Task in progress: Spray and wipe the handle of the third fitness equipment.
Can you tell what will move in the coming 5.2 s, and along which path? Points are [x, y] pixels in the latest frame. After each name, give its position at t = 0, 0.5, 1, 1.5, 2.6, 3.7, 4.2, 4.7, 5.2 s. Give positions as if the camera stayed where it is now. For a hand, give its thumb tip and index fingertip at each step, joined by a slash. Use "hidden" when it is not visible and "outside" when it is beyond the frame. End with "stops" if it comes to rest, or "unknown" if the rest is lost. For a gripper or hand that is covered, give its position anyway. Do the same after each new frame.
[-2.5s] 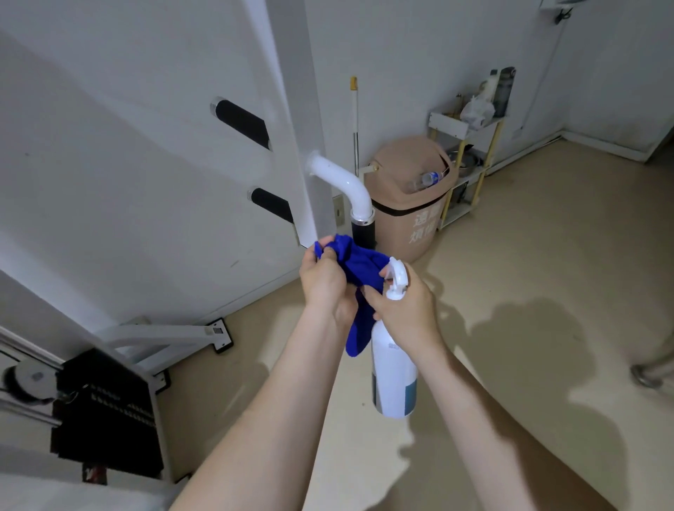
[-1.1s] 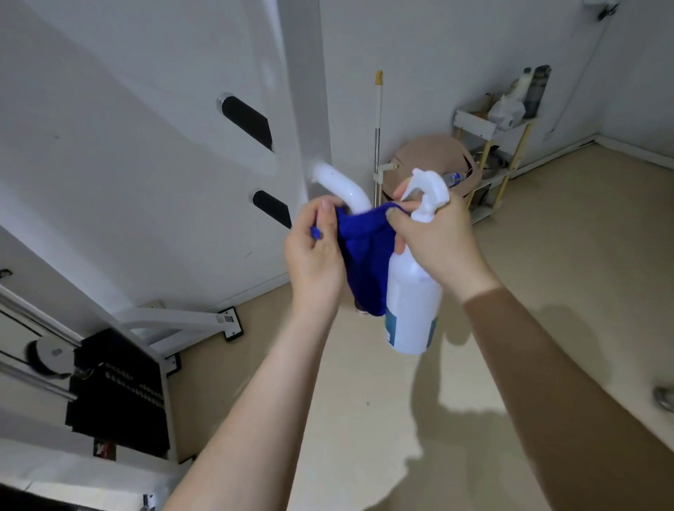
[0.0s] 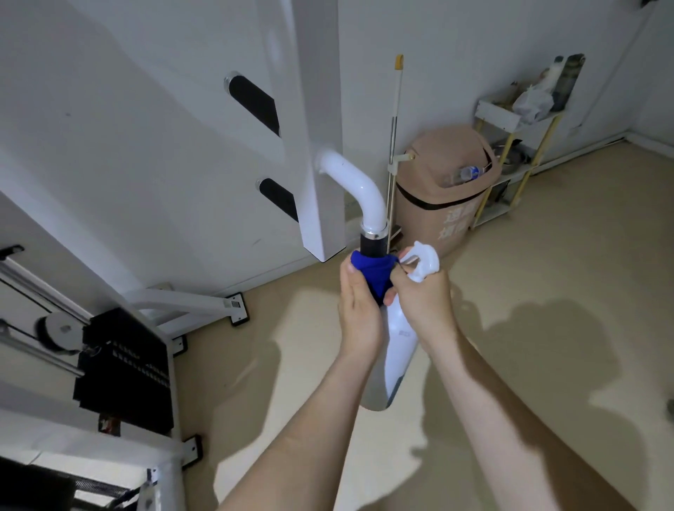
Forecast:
blue cleaning cloth: [374, 272] [366, 341] [232, 342] [181, 266] [294, 213] [265, 218] [275, 211] [273, 177] [284, 201]
white spray bottle: [394, 337] [401, 382] [261, 390] [230, 316] [260, 298] [278, 296] [283, 294] [297, 290] [294, 296]
left hand: [358, 263]/[376, 267] [353, 302]/[371, 321] [234, 282]/[252, 293] [163, 208]/[186, 216] [315, 181]/[307, 147] [279, 164]/[275, 162] [297, 169]/[300, 169] [269, 120]/[269, 121] [300, 164]/[296, 184]
right hand: [400, 268]/[403, 263] [392, 309]/[395, 313] [253, 296]/[255, 298] [211, 217]/[236, 236] [280, 221]/[280, 232] [283, 237]/[279, 238] [295, 230]/[290, 241] [310, 230]/[304, 231] [305, 238]/[297, 240]

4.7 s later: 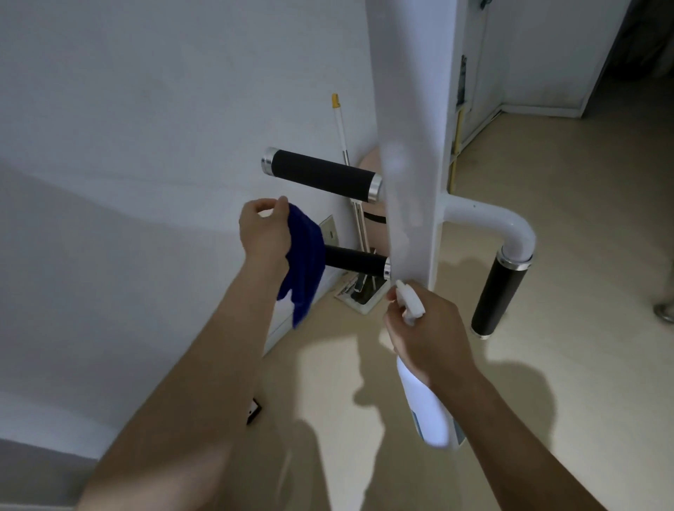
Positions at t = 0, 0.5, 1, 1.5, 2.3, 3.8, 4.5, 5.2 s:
blue cleaning cloth: [303, 258] [331, 281] [327, 281] [306, 300] [202, 205] [319, 215] [281, 173] [278, 217]
white spray bottle: [424, 385] [422, 393] [430, 395] [366, 368] [358, 379] [408, 362] [396, 358] [369, 386]
left hand: [281, 200]/[277, 200] [339, 235]/[332, 256] [338, 239]/[332, 251] [284, 260]/[298, 271] [186, 161]/[191, 150] [322, 208]/[344, 174] [278, 147]/[288, 149] [245, 202]/[291, 192]
right hand: [396, 306]/[392, 310] [391, 317]/[387, 324] [391, 305]/[397, 327] [310, 240]/[329, 264] [308, 233]/[331, 268] [363, 255]/[377, 272] [353, 246]/[372, 269] [319, 260]/[338, 285]

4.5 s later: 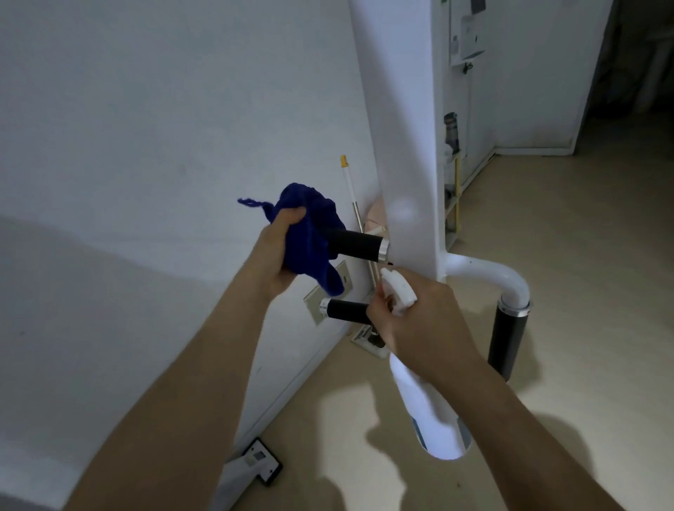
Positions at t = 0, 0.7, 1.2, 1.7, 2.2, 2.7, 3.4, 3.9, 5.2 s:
blue cleaning cloth: [310, 232] [310, 269] [320, 248] [393, 321] [402, 333] [537, 268] [490, 352] [477, 333] [522, 470]
white spray bottle: [424, 388] [402, 415] [456, 410] [483, 404] [520, 410] [568, 484] outside [655, 459] outside
left hand: [308, 213]/[314, 211] [283, 259]/[320, 247] [337, 235]/[335, 244] [390, 320]/[389, 301] [387, 324]/[414, 323] [503, 285]/[515, 238] [468, 342]/[464, 336] [489, 325]/[488, 322] [523, 463]/[516, 451]
right hand: [377, 291]/[396, 309] [350, 304]/[368, 325] [424, 310]/[425, 328] [444, 298]/[457, 321] [464, 312]/[485, 327] [509, 362]/[519, 385] [572, 378]/[589, 398] [555, 376]/[559, 380] [573, 491]/[585, 487]

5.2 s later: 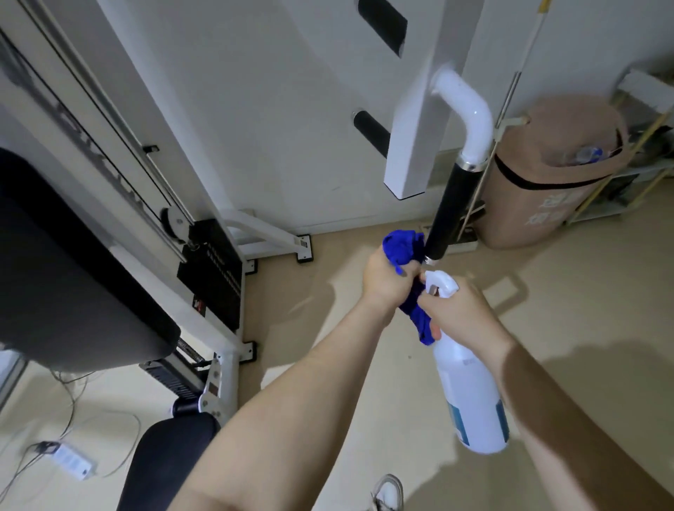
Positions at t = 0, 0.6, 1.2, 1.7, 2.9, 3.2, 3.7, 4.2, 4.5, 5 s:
blue cleaning cloth: [409, 269] [136, 406] outside outside outside outside outside outside outside outside
white spray bottle: [468, 379] [189, 486] outside outside outside outside outside outside outside outside
left hand: [414, 268]/[416, 260] [107, 370]/[136, 419] outside outside outside outside outside outside outside outside
right hand: [428, 298]/[438, 306] [164, 375]/[175, 380] outside outside outside outside outside outside outside outside

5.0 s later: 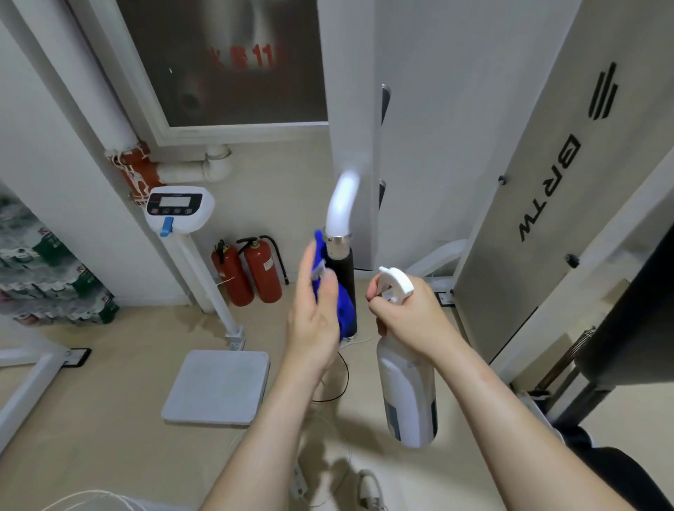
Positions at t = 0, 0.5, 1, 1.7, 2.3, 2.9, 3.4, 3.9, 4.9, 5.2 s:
blue cleaning cloth: [339, 300] [347, 282] [345, 313] [312, 260] [341, 297] [336, 291] [333, 308] [322, 310] [437, 307] [417, 317]
white spray bottle: [406, 374] [406, 350] [428, 338] [394, 333] [386, 369] [387, 356] [387, 353] [374, 371] [453, 242] [434, 263]
left hand: [332, 268]/[322, 239] [358, 251]/[329, 221] [352, 293]/[335, 286] [263, 178]/[303, 176] [328, 253]/[357, 280] [335, 226]/[340, 246] [313, 271]/[340, 274] [319, 297]/[322, 298] [464, 260]/[430, 247] [445, 274]/[421, 268]
right hand: [381, 302]/[374, 302] [363, 271]/[370, 281] [367, 270]/[377, 283] [328, 269]/[347, 278] [354, 293]/[355, 304] [351, 282]/[365, 293] [356, 281]/[366, 295] [334, 292]/[345, 303] [408, 222]/[405, 203] [381, 233]/[394, 236]

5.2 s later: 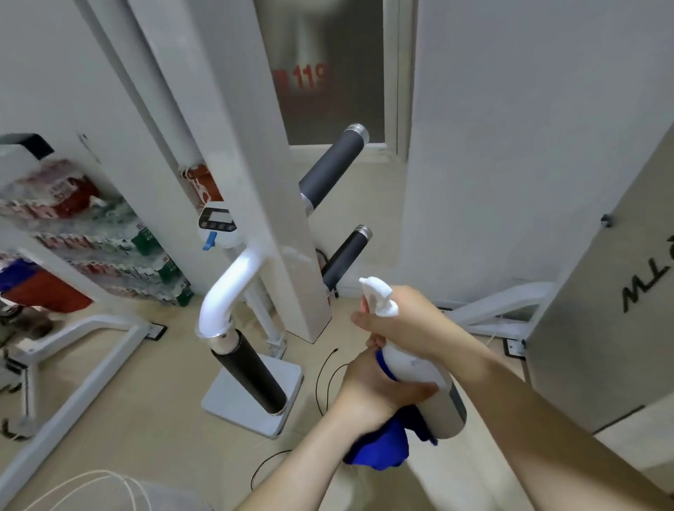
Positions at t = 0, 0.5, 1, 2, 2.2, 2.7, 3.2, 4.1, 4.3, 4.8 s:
blue cleaning cloth: [384, 437] [368, 406] [389, 254] [354, 256] [365, 244] [320, 245] [366, 256] [381, 256] [409, 256] [374, 270]
white spray bottle: [418, 371] [428, 349] [432, 331] [409, 280] [417, 272] [413, 283] [410, 278] [417, 284] [433, 285] [434, 282]
left hand: [435, 387]/[414, 362] [401, 358]/[405, 347] [378, 243]/[379, 236] [330, 260]/[319, 245] [358, 258]/[354, 253] [367, 255]/[352, 251] [349, 263]/[337, 226] [354, 264]/[350, 248] [380, 248]/[379, 242] [356, 284]/[351, 247]
right hand: [356, 316]/[373, 321] [379, 290]/[394, 303] [382, 286]/[383, 295] [372, 236]/[353, 229] [378, 234]/[365, 233] [375, 242]/[355, 229] [374, 234]/[358, 221] [381, 239]/[372, 236] [397, 234]/[390, 228] [369, 219]/[374, 225]

